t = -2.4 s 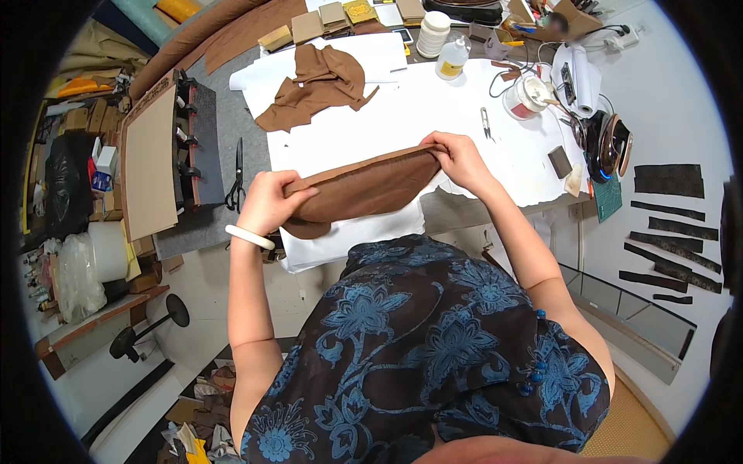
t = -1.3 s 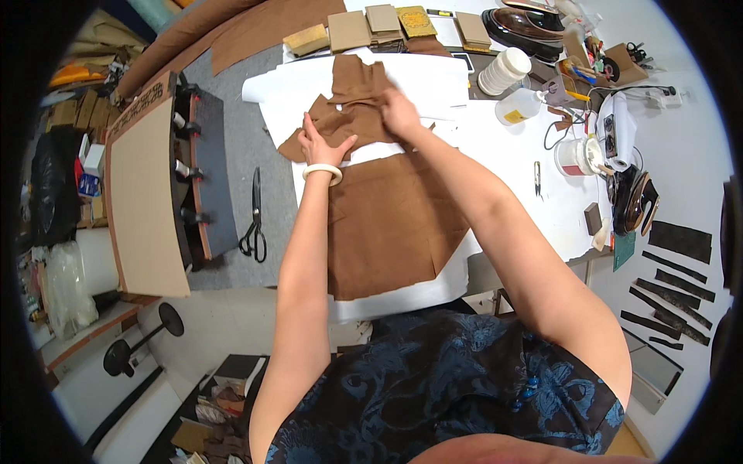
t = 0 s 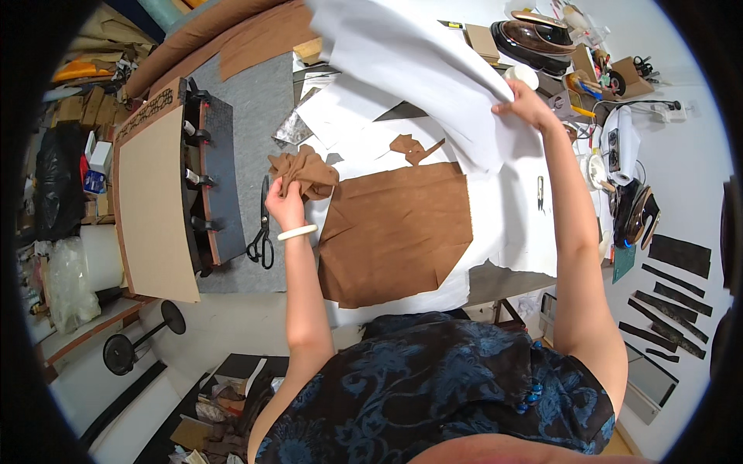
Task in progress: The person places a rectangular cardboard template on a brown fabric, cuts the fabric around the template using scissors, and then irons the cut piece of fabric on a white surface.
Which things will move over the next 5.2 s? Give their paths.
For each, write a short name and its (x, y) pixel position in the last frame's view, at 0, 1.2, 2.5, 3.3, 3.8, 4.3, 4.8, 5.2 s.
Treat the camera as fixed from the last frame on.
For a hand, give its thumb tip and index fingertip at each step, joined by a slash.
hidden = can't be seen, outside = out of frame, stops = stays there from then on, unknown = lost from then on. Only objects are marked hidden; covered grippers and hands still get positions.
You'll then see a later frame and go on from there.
large brown fabric piece: (395, 234) (416, 234) (554, 243) (415, 212) (402, 230) (611, 249) (601, 262) (592, 263)
crumpled brown fabric offcut: (303, 173) (345, 106) stops
white paper sheets: (418, 70) (418, 107) stops
white roll of interfacing: (623, 143) (623, 143) (658, 170) (391, 305) (314, 337) (373, 263) (331, 246) (302, 306)
left hand: (295, 181)/(293, 175) (412, 196)/(404, 172) (580, 231)/(584, 222) (373, 331)/(356, 305) (327, 330)/(304, 324) (370, 252)/(358, 238) (325, 242)/(312, 235) (275, 314)/(286, 294)
right hand: (493, 111)/(488, 94) (495, 291)/(495, 291) (645, 195)/(642, 186) (468, 222)/(475, 226) (452, 219)/(461, 210) (637, 243)/(646, 236) (659, 251)/(666, 243) (671, 290)/(677, 278)

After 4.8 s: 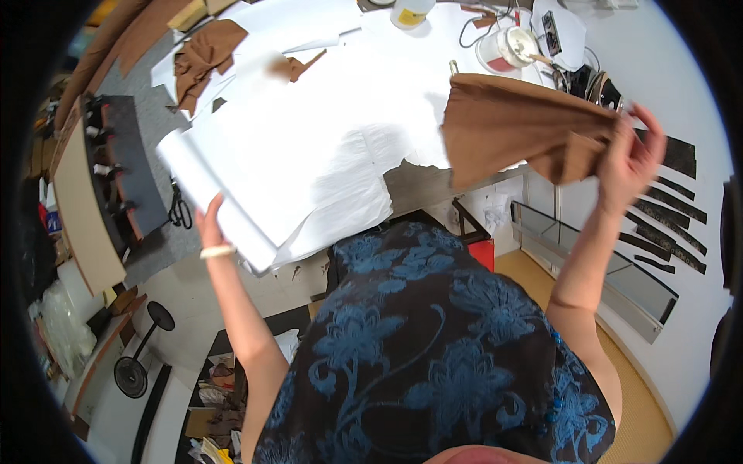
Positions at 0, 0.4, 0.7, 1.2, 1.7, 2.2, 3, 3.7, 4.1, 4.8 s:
large brown fabric piece: (522, 128) (529, 142) (538, 143) (329, 129) (339, 99) (360, 132) (383, 125) (368, 120) (360, 120) (354, 104)
white roll of interfacing: (217, 201) (206, 281) (207, 293) (222, 317) (204, 207) (209, 182) (243, 167) stops
left hand: (220, 198)/(214, 196) (194, 285)/(205, 262) (193, 304)/(201, 276) (213, 328)/(217, 301) (209, 203)/(195, 200) (219, 180)/(191, 177) (216, 149)/(212, 152) (273, 139)/(260, 140) (272, 137)/(268, 134) (282, 141)/(279, 150)
right hand: (622, 110)/(631, 98) (656, 171)/(661, 156) (656, 158)/(655, 143) (394, 84)/(364, 33) (440, 76)/(442, 64) (434, 114)/(453, 104) (485, 97)/(482, 95) (438, 106)/(439, 107) (447, 76)/(460, 73) (439, 98)/(446, 102)

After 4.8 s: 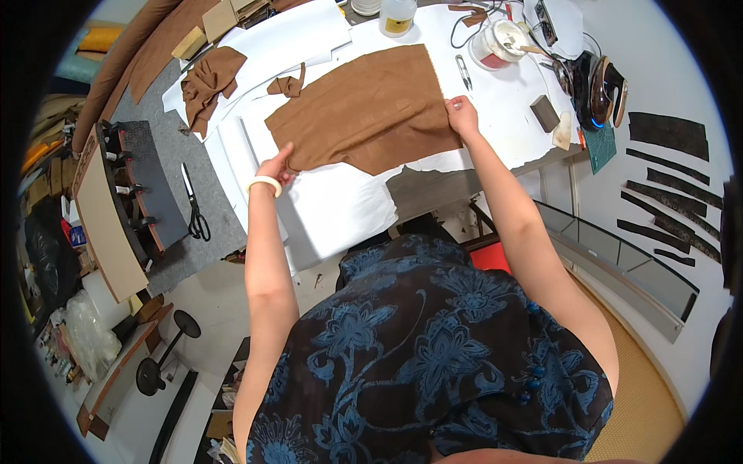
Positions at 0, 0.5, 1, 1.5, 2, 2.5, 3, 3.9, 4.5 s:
large brown fabric piece: (362, 113) (361, 114) (366, 125) (367, 135) stops
black and copper cordless iron: (607, 92) (607, 92) (607, 92) (607, 92) (602, 89) (593, 91) (484, 111) (427, 142) (411, 110)
left hand: (292, 151)/(290, 160) (289, 156)/(289, 161) (310, 179)/(309, 181) (332, 190)/(313, 171) (348, 190)/(328, 168) (381, 189)/(364, 176) (363, 197)/(357, 186) unknown
right hand: (443, 102)/(451, 106) (448, 117)/(452, 110) (455, 136)/(460, 128) (453, 146)/(454, 136) (599, 99)/(610, 96) (611, 82)/(616, 92) (517, 122)/(511, 96) (430, 160)/(424, 140) (413, 118)/(409, 98)

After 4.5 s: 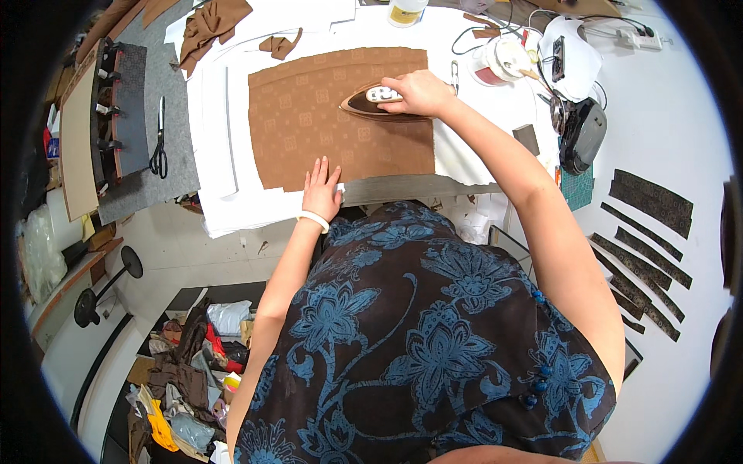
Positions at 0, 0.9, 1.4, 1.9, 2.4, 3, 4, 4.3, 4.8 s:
black and copper cordless iron: (389, 101) (376, 54) (397, 110) (369, 111) (325, 91) (349, 95) (422, 84) (433, 89) (421, 125)
left hand: (338, 193)/(338, 167) (340, 190)/(337, 168) (354, 155)/(353, 129) (333, 154)/(328, 130) (326, 159)/(320, 136) (333, 148)/(327, 125) (365, 151)/(372, 119) (366, 152)/(370, 118) (341, 161)/(336, 131)
right hand: (384, 108)/(387, 87) (376, 54)/(385, 39) (398, 104)/(410, 94) (366, 104)/(381, 91) (322, 81)/(341, 65) (352, 86)/(370, 70) (418, 72)/(433, 69) (424, 75)/(436, 74) (400, 135)/(397, 112)

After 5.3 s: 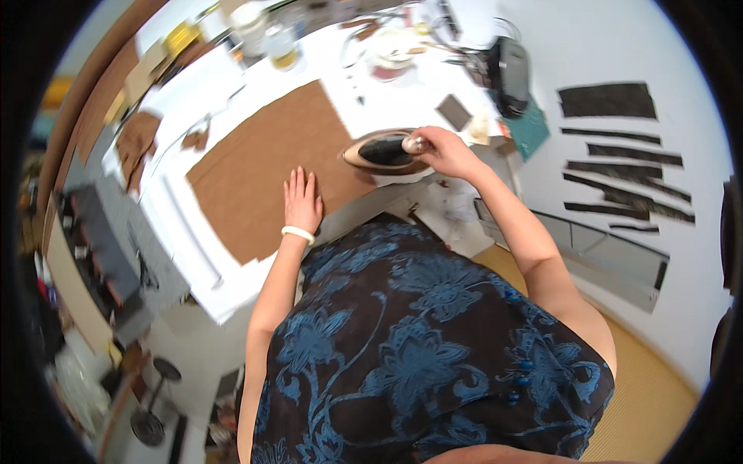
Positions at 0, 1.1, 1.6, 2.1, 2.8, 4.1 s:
black and copper cordless iron: (389, 152) (598, 66) (598, 66) (598, 66) (542, 50) (558, 56)
left hand: (319, 198)/(312, 172) (453, 172)/(448, 123) (648, 343)/(696, 369) unknown
right hand: (419, 157)/(417, 140) (540, 124)/(544, 128) (523, 147)/(520, 149) (527, 110)/(535, 119) (521, 46)/(532, 44) (518, 46)/(532, 44)

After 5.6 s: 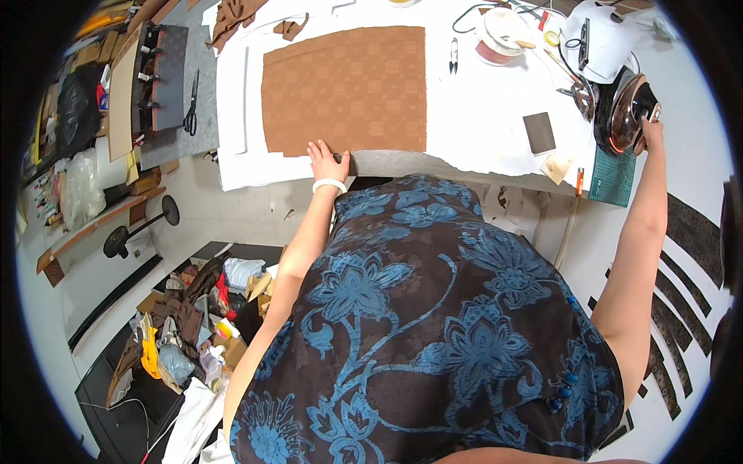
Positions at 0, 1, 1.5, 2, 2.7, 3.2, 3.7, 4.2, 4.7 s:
left hand: (344, 155)/(314, 142) (344, 160)/(312, 142) (356, 149)/(334, 128) (369, 151)/(354, 126) (379, 149)/(363, 119) (361, 148)/(338, 120) (340, 148)/(313, 129) (322, 147)/(292, 137) (303, 148)/(273, 145)

